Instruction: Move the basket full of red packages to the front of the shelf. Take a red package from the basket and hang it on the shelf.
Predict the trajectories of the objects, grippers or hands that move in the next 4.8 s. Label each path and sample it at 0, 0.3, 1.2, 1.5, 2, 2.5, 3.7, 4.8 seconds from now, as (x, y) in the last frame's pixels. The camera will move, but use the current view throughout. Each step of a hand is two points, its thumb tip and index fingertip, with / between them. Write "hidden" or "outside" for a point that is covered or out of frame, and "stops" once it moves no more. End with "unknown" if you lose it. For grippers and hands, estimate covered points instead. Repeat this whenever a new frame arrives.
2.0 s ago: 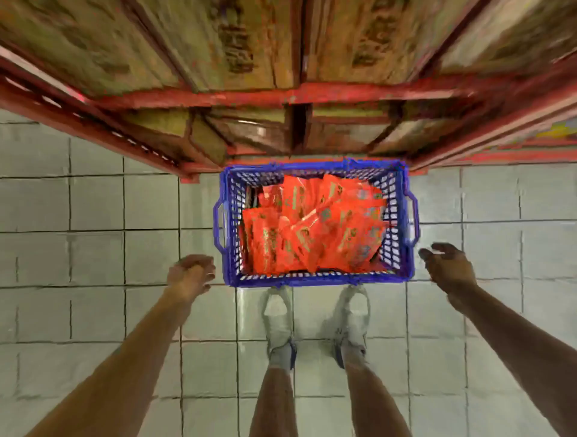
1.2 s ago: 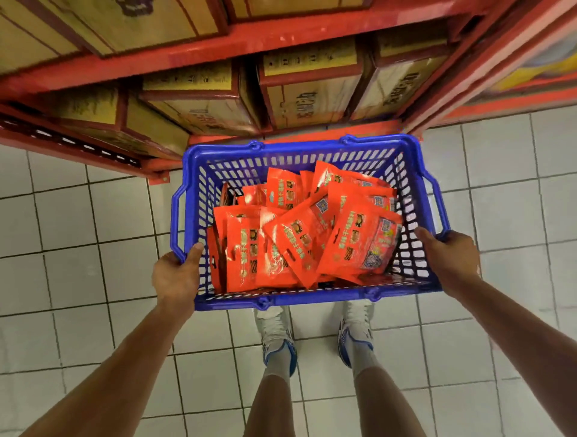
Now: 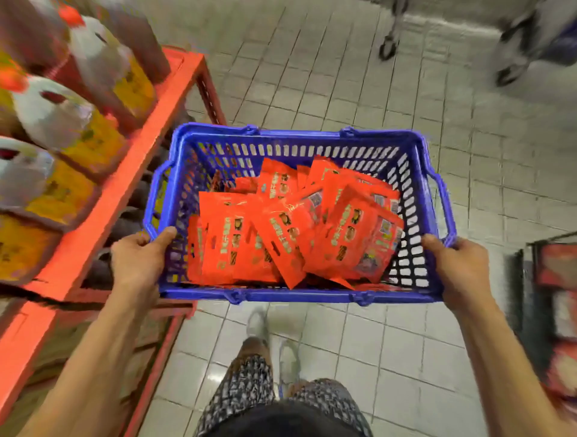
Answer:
blue plastic shopping basket: (300, 214) (297, 115) outside outside outside outside outside outside
red seasoning packet: (357, 236) (357, 236) (357, 236) (357, 236) (357, 236) (357, 236) (357, 236) outside
left hand: (174, 229)/(174, 242) (184, 124)/(178, 134) outside outside outside outside outside outside
right hand: (424, 238)/(426, 247) (408, 155)/(410, 165) outside outside outside outside outside outside

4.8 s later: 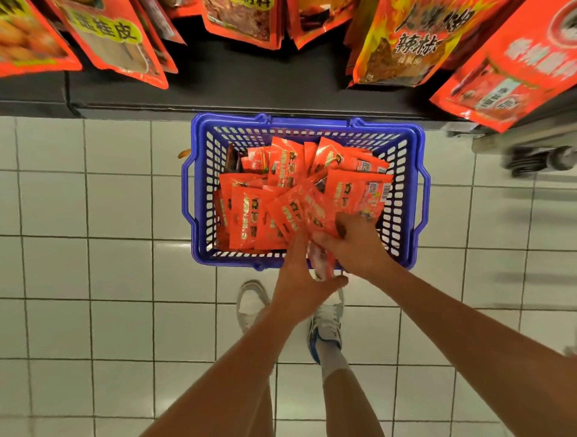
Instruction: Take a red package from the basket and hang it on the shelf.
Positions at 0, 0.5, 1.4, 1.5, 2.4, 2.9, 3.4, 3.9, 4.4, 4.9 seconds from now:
red seasoning packet: (319, 230) (264, 219) (247, 150) (114, 59) hidden hidden hidden hidden hidden hidden
red seasoning packet: (356, 194) (347, 207) (433, 85) hidden hidden hidden hidden hidden hidden hidden
left hand: (344, 276)/(319, 229) (275, 246)/(273, 234) (319, 208)/(313, 163) unknown
right hand: (313, 230)/(318, 232) (350, 209)/(348, 175) (416, 44)/outside unknown

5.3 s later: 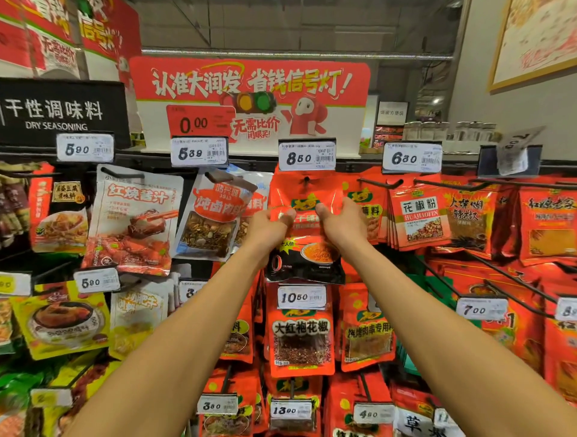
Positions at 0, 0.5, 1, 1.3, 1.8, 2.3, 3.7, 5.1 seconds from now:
red seasoning packet: (306, 227) (306, 215) stops
left hand: (292, 211)/(291, 216) (292, 199)/(276, 206) (271, 208)/(276, 207) (318, 271)/(324, 273) outside outside outside outside
right hand: (318, 202)/(330, 207) (322, 209)/(324, 214) (355, 217)/(353, 219) (427, 286)/(427, 293) outside outside outside outside

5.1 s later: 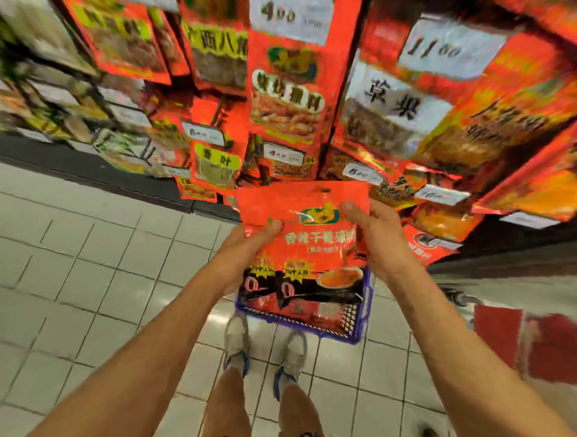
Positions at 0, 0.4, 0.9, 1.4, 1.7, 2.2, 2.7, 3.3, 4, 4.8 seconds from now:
red seasoning packet: (263, 243) outside hidden hidden hidden hidden hidden hidden hidden hidden
red seasoning packet: (323, 241) outside hidden hidden hidden hidden hidden hidden hidden hidden
left hand: (285, 225)/(280, 221) outside unknown

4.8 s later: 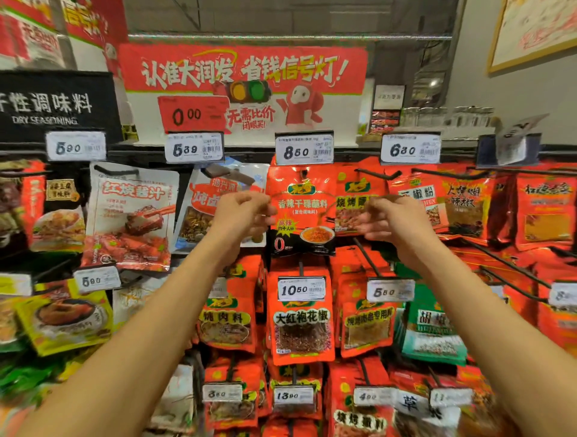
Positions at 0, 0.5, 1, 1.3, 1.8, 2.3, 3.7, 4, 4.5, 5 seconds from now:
red seasoning packet: hidden hidden outside outside outside outside outside outside (298, 316) (231, 265)
red seasoning packet: hidden hidden hidden hidden hidden hidden outside outside (421, 308) (320, 232)
left hand: (268, 199)/(270, 205) (350, 400)/(361, 401) outside outside outside outside outside outside (331, 292)/(316, 279) (231, 229)/(225, 223)
right hand: (369, 205)/(365, 208) (489, 412)/(487, 421) outside outside outside outside outside outside (427, 248)/(431, 262) (326, 175)/(328, 187)

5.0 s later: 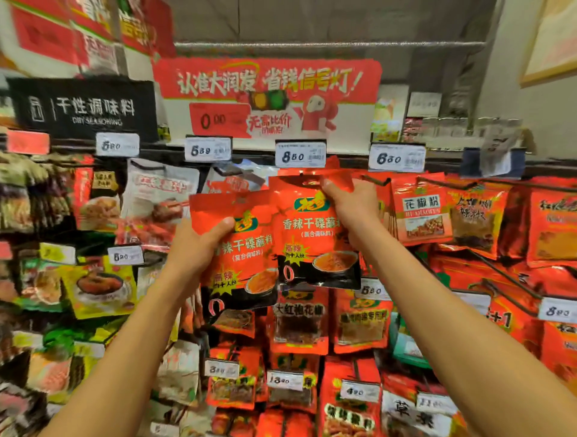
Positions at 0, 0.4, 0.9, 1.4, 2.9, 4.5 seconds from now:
red seasoning packet: (236, 254) (220, 254) (218, 256) (241, 248) (303, 228) (322, 216)
red seasoning packet: (315, 230) (303, 225) (302, 226) (312, 214) hidden hidden
left hand: (234, 220)/(230, 215) (214, 218)/(215, 212) (209, 220)/(207, 216) (236, 209)/(233, 207) (291, 183)/(289, 194) (321, 288)/(331, 293)
right hand: (323, 179)/(323, 190) (318, 180)/(321, 195) (318, 176)/(319, 194) (316, 172)/(321, 181) (323, 186)/(322, 198) (425, 298)/(421, 305)

